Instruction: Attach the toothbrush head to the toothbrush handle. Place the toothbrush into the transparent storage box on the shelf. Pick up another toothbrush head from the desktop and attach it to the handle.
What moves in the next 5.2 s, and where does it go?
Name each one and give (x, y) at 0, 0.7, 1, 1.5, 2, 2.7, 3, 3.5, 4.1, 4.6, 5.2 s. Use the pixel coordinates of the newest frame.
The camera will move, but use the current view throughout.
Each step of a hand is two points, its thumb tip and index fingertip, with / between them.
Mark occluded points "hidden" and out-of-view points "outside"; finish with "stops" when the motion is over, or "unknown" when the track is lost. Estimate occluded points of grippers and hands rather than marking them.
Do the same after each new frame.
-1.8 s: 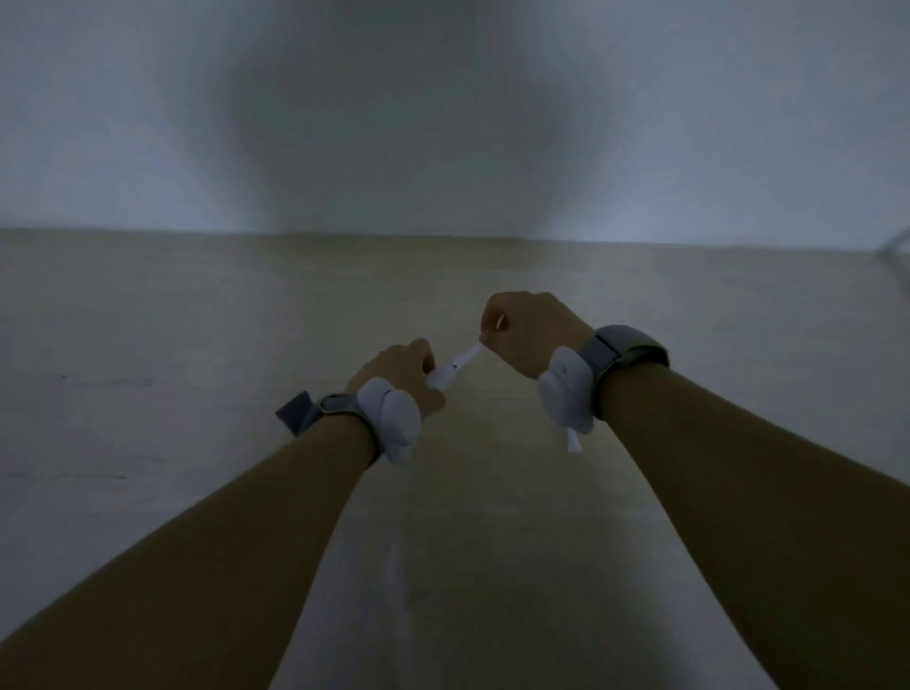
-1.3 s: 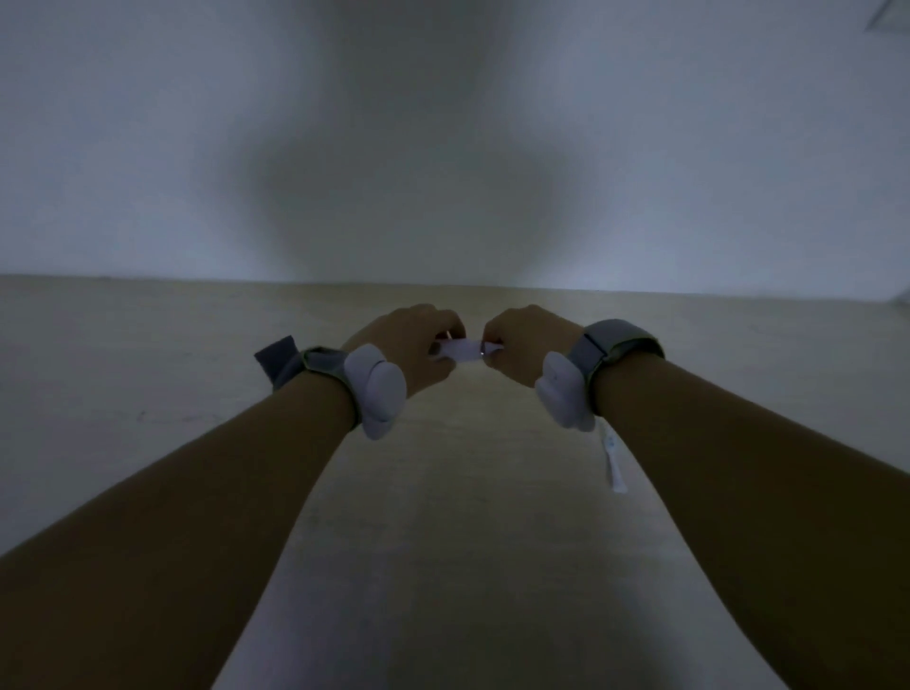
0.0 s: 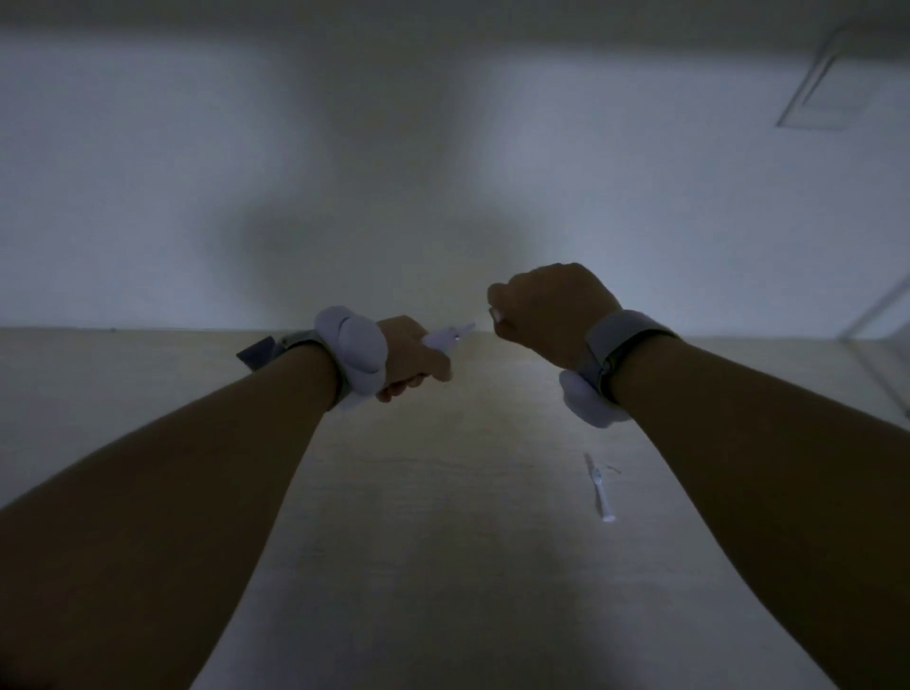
white electric toothbrush handle: (427, 344) (407, 131) (386, 46) (360, 39) (359, 78) (461, 183) (538, 263) (530, 376) (513, 470) (497, 492) (466, 474)
white toothbrush head: (496, 314) outside outside outside outside outside outside hidden hidden hidden hidden
white toothbrush head with blue bristles: (599, 487) (599, 487) (599, 487) (599, 487) (599, 487) (599, 487) (599, 487) (599, 487) (599, 487) (587, 482) (558, 431)
left hand: (442, 373)/(418, 377) (453, 138)/(420, 168) (470, 27)/(428, 24) (437, 28)/(388, 2) (431, 64)/(388, 47) (525, 176)/(493, 164) (580, 274)/(545, 280) (559, 388)/(537, 382) (529, 462)/(514, 459) (518, 481)/(502, 478) (488, 467)/(469, 463)
right hand: (513, 337)/(522, 323) outside unknown

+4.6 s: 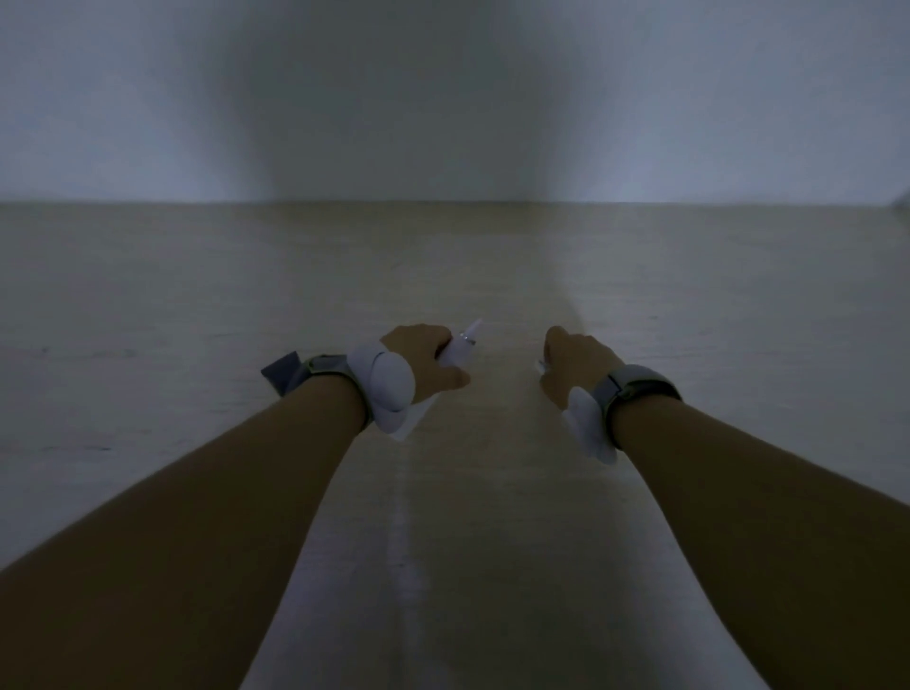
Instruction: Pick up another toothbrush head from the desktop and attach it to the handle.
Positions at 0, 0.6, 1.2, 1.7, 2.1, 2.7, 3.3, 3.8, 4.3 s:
white electric toothbrush handle: (435, 381) (392, 359) (367, 236) (375, 241) (376, 243) (375, 237) (389, 242) stops
white toothbrush head with blue bristles: (542, 368) (484, 297) outside (335, 12) (358, 25) (368, 89) (405, 140) (388, 133) (402, 132)
left hand: (463, 370)/(438, 364) (423, 352)/(390, 346) (413, 242)/(362, 225) (403, 257)/(399, 235) (399, 261)/(392, 220) (399, 250)/(399, 225) (421, 247)/(426, 234) (423, 262)/(422, 226) (429, 255)/(434, 224)
right hand: (547, 366)/(556, 346) (504, 303)/(491, 301) (467, 100)/(466, 93) (467, 142)/(459, 130) (469, 162)/(461, 140) (466, 177)/(448, 181) (455, 208)/(457, 213) (453, 211)/(456, 210) (465, 210)/(469, 224)

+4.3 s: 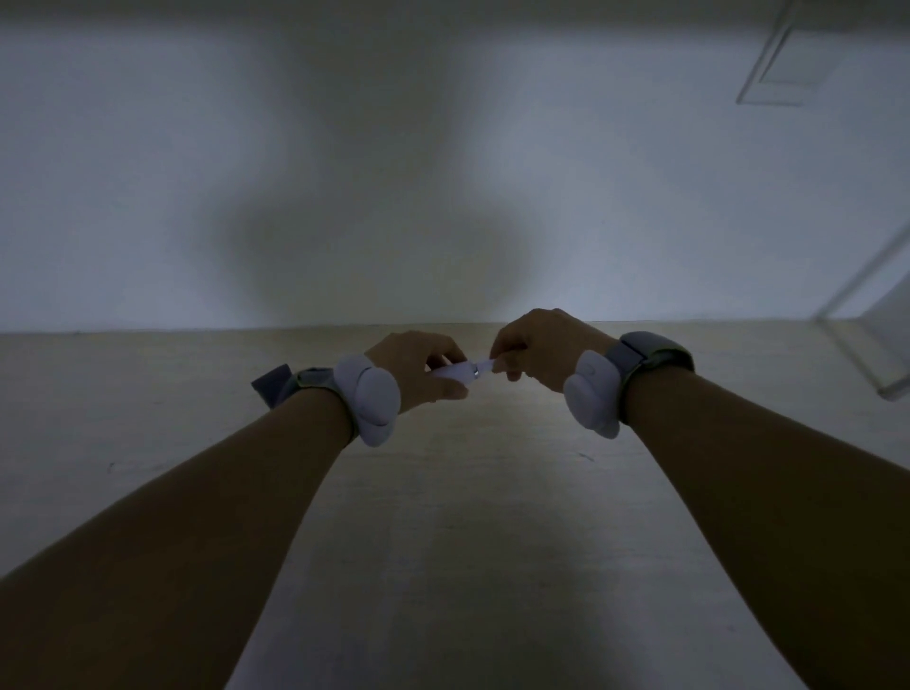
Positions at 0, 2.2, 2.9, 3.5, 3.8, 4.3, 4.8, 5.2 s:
white electric toothbrush handle: (438, 374) (462, 376) (467, 373) (477, 372) (465, 375) (476, 364) (455, 348) (441, 347)
white toothbrush head with blue bristles: (495, 364) (502, 372) (504, 371) (510, 372) (506, 363) (506, 364) (505, 341) (492, 341)
left hand: (466, 387)/(465, 361) (475, 382)/(450, 384) (470, 371)/(453, 375) (435, 341)/(418, 333) (489, 405)/(462, 404) (450, 352)/(429, 355) (463, 354)/(451, 335) (455, 360)/(440, 337)
right hand: (493, 356)/(493, 362) (506, 372)/(514, 378) (513, 376)/(536, 394) (521, 375)/(541, 394) (501, 356)/(518, 372) (511, 358)/(529, 378) (487, 341)/(501, 339) (489, 332)/(492, 342)

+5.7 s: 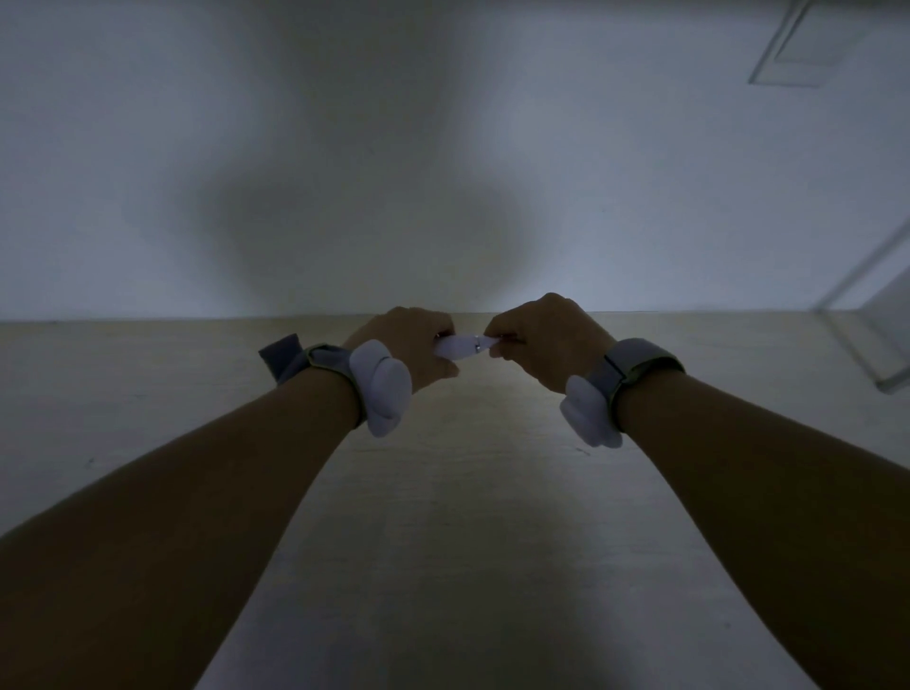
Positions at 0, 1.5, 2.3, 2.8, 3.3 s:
white electric toothbrush handle: (441, 347) (459, 359) (482, 391) (457, 453) (454, 472)
white toothbrush head with blue bristles: (493, 341) (509, 309) (500, 297) (452, 373) (456, 401)
left hand: (458, 363)/(448, 340) (471, 358)/(469, 354) (498, 404)/(479, 393) (470, 461)/(443, 422) (467, 470)/(446, 443)
right hand: (488, 335)/(484, 335) (511, 309)/(505, 304) (490, 292)/(493, 288) (458, 382)/(452, 387) (458, 411)/(455, 421)

